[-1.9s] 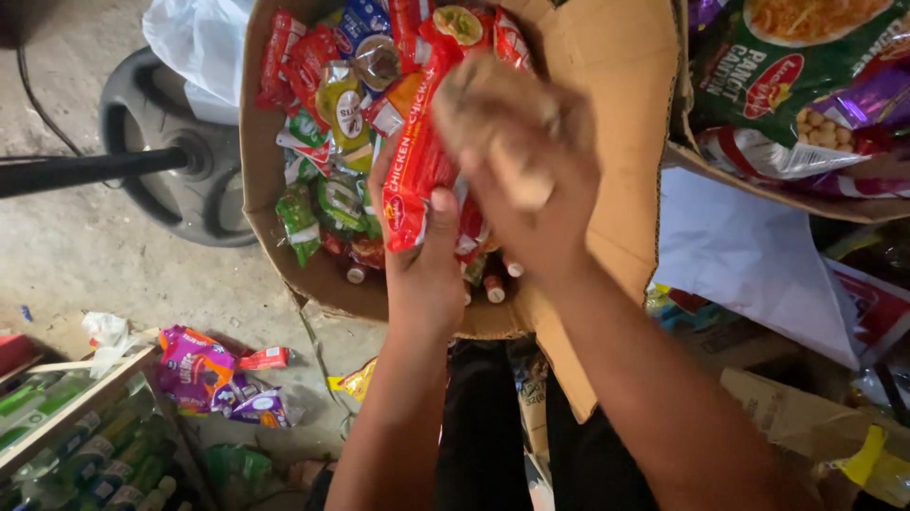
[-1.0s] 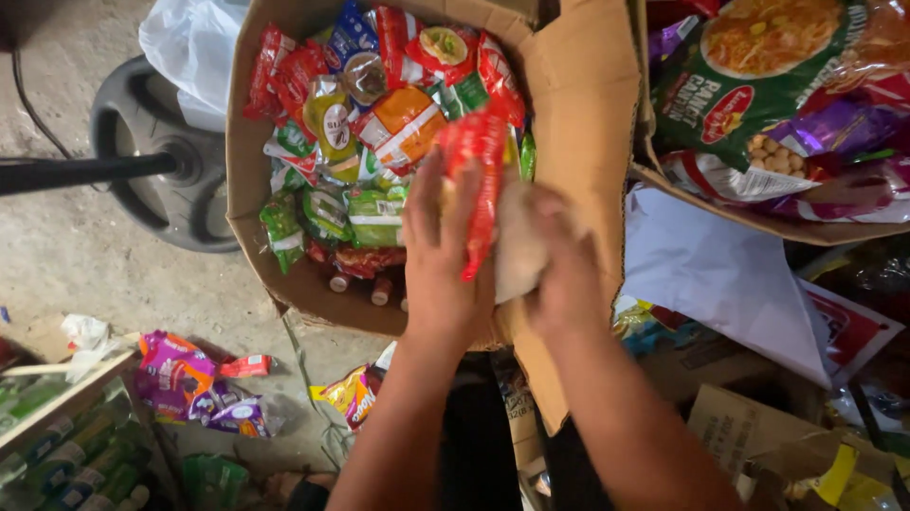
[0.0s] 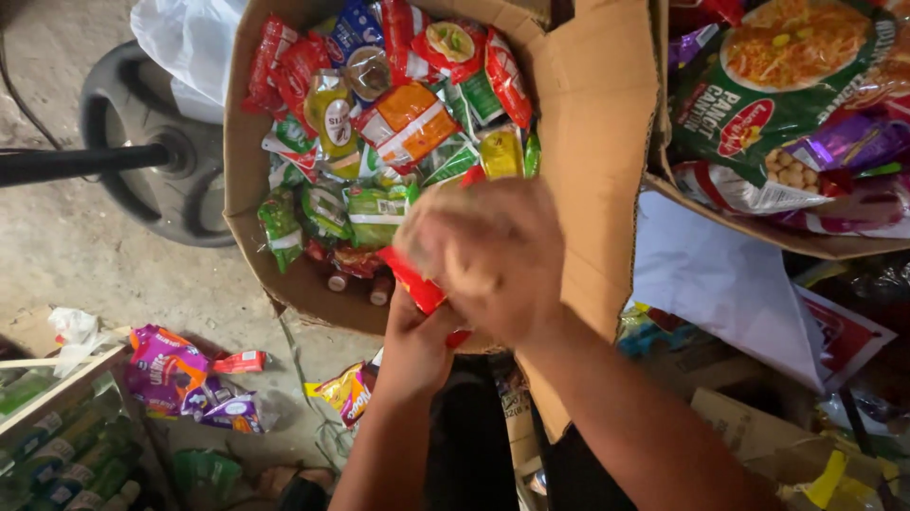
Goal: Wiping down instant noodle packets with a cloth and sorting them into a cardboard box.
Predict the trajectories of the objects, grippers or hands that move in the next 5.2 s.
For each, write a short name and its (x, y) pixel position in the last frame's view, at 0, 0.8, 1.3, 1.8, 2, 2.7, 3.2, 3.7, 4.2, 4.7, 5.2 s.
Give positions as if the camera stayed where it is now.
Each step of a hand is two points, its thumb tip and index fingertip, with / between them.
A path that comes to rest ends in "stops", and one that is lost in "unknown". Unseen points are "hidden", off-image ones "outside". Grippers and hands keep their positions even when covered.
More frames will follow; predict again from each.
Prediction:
beige wiping cloth: (455, 244) (614, 245) (868, 160) (852, 108) (729, 165) (510, 265) (412, 310) (467, 279) (479, 282) (586, 225) (566, 160)
red chicken noodle packet: (424, 281) (443, 226) (855, 35) (798, 62) stops
dark green pancit canton packet: hidden hidden (528, 206) (528, 206) (528, 206) (453, 224) (429, 265) (405, 301) (467, 216) (458, 238) (493, 234)
left hand: (466, 298)/(450, 248) (390, 244)/(423, 198) (834, 65)/outside (654, 45)/(669, 11) (469, 171)/(474, 169) (475, 252)/(445, 233) (429, 307)/(432, 297) (433, 317)/(427, 292) (430, 283)/(438, 251) (391, 275)/(416, 228) (422, 282)/(424, 240)
right hand: (421, 248)/(423, 226) (597, 255)/(619, 196) (851, 149)/(904, 63) (813, 103)/(849, 31) (569, 260)/(551, 221) (511, 283)/(495, 249) (396, 313)/(396, 296) (441, 287)/(454, 286) (460, 277)/(462, 255) (568, 214)/(605, 182) (561, 140)/(555, 117)

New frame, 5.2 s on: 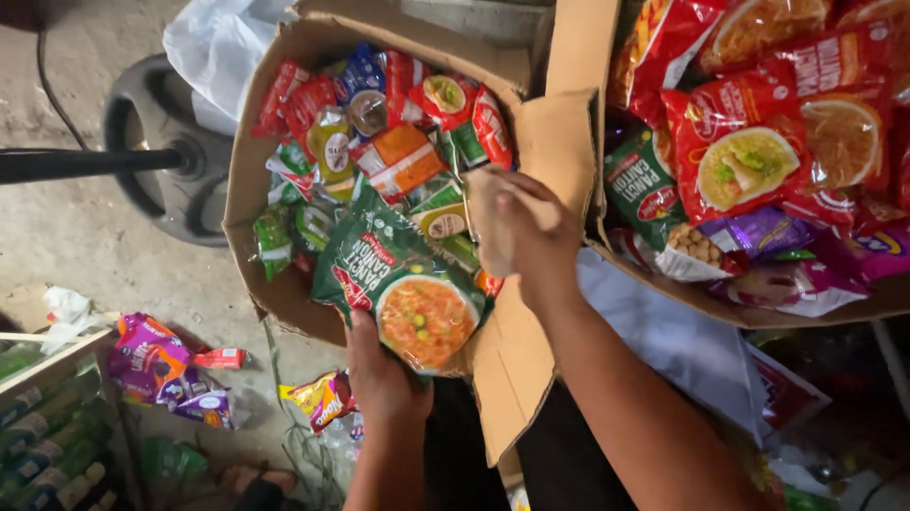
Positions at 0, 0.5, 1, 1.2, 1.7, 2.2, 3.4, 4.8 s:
beige wiping cloth: (500, 216) (475, 303) (476, 245) (434, 271) (435, 230) (429, 294) (812, 276) (352, 291)
dark green pancit canton packet: (398, 281) (354, 259) (400, 299) (387, 294) (352, 297) (425, 257) (856, 176) (736, 225)
light green pancit canton packet: (363, 238) (363, 238) (363, 238) (363, 238) (363, 238) (363, 238) (363, 238) (389, 274)
left hand: (356, 313)/(369, 273) (305, 293)/(319, 266) (353, 290)/(334, 264) (355, 295)/(367, 249) (343, 344)/(365, 273) (403, 297)/(401, 269) (765, 291)/(819, 233) (379, 313)/(378, 286)
right hand: (496, 198)/(493, 177) (456, 318)/(459, 300) (474, 236)/(459, 208) (420, 256)/(411, 225) (429, 214)/(429, 194) (409, 312)/(411, 276) (770, 281)/(836, 203) (334, 300)/(336, 273)

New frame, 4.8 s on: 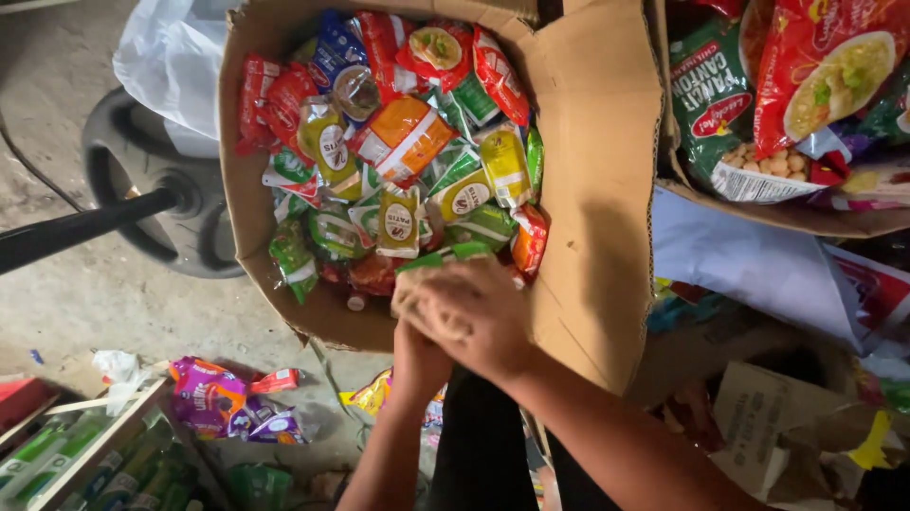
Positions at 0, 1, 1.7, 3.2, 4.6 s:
beige wiping cloth: (431, 302) (476, 291) (474, 335) (730, 184) (467, 248)
light green pancit canton packet: (444, 264) (428, 316) (441, 286) outside hidden
left hand: (453, 312)/(443, 283) (368, 316)/(333, 281) (405, 303)/(432, 287) outside (473, 256)/(460, 241)
right hand: (411, 318)/(410, 288) (455, 283)/(435, 248) (451, 336)/(441, 337) outside (491, 268)/(497, 259)

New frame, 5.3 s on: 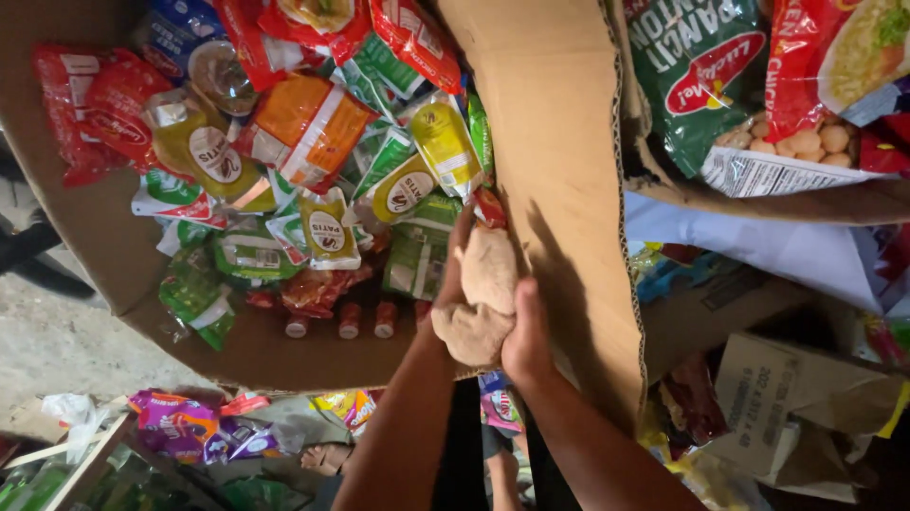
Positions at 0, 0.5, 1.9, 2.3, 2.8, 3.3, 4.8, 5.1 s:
beige wiping cloth: (479, 295) (489, 292) outside (412, 487) (425, 317) (795, 358) (440, 230) (438, 245)
red and orange noodle packet: (489, 210) (461, 223) (398, 290) (398, 369) (335, 349) outside hidden hidden
left hand: (475, 232)/(487, 218) (446, 260)/(444, 242) (318, 389)/(367, 344) (336, 499)/(366, 357) (278, 483)/(313, 364) outside (430, 240)/(403, 191) (442, 280)/(447, 267)
right hand: (534, 277)/(500, 258) (484, 287)/(494, 279) outside/(361, 485) (406, 397)/(402, 401) (427, 311)/(435, 272) outside (445, 238)/(471, 220) (465, 240)/(477, 217)

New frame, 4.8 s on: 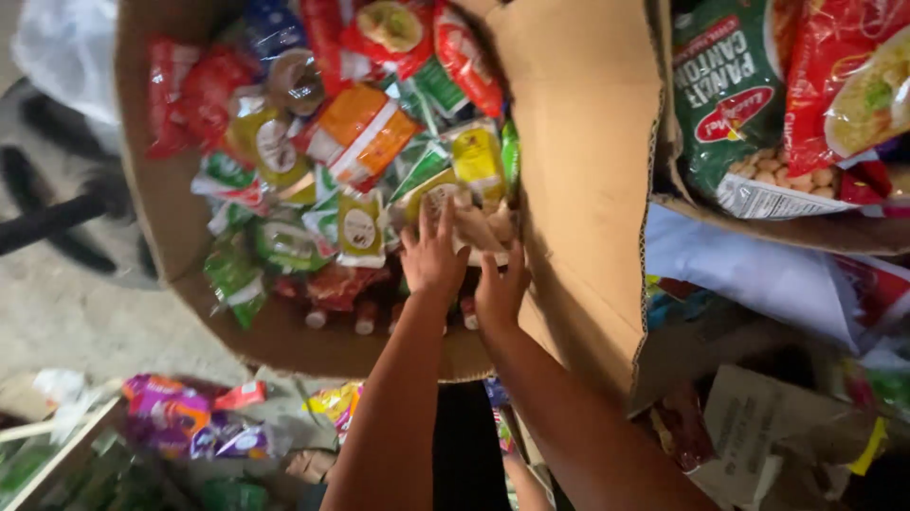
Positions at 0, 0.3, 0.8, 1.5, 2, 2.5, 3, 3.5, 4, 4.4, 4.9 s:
beige wiping cloth: (483, 230) (480, 244) (450, 319) (493, 258) (455, 263) (376, 389) (434, 368) (435, 354) (622, 349) outside outside
light green pancit canton packet: (431, 256) (431, 256) (431, 256) (441, 244) (429, 315) (371, 382) (396, 380) (418, 397) (458, 379) (815, 168) outside
left hand: (469, 239)/(450, 189) (477, 279)/(482, 268) (430, 291)/(417, 272) (449, 261)/(420, 260) (445, 353)/(423, 299) (409, 430)/(376, 357) (345, 497)/(347, 370) (391, 457)/(389, 369) (375, 456)/(451, 349) (820, 96)/(770, 50) outside
right hand: (486, 239)/(511, 224) (506, 242)/(515, 223) (451, 280)/(429, 289) (480, 256)/(486, 239) (440, 290)/(445, 260) (359, 428)/(356, 389) (438, 364)/(420, 344) (393, 377)/(407, 347) (569, 317)/(576, 289) outside outside

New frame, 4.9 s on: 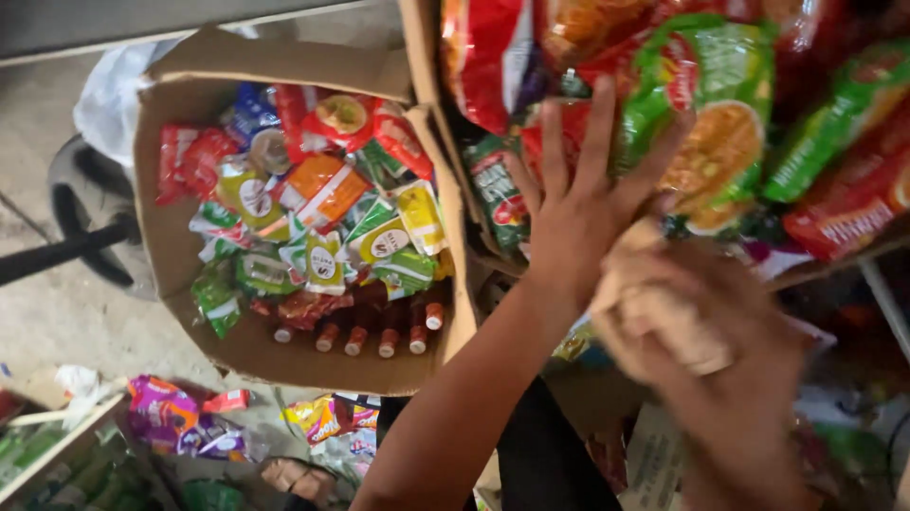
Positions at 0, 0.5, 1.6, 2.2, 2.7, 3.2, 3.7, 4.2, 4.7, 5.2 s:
beige wiping cloth: (657, 301) (353, 358) (373, 318) (329, 370) (381, 354) (407, 331) (421, 298) (416, 280) (412, 265) (412, 265)
light green pancit canton packet: (702, 116) (689, 176) stops
light green pancit canton packet: (266, 274) (266, 274) (318, 350) (322, 339) (306, 351) (347, 384) (365, 396) (391, 375) (771, 138) (775, 147)
left hand: (680, 200)/(685, 126) (313, 300)/(297, 289) (306, 362)/(300, 329) (308, 384)/(297, 347) (309, 400)/(265, 363) (307, 420)/(300, 368) (326, 444)/(359, 367) (423, 447)/(343, 352) (755, 200)/(824, 85) (635, 265)/(675, 233)
right hand: (633, 316)/(626, 278) (322, 372)/(319, 342) (320, 331)/(332, 313) (268, 391)/(274, 370) (356, 357)/(363, 342) (373, 338)/(348, 321) (372, 326)/(375, 310) (461, 401)/(447, 331) (823, 146)/(878, 71) (765, 200)/(758, 159)

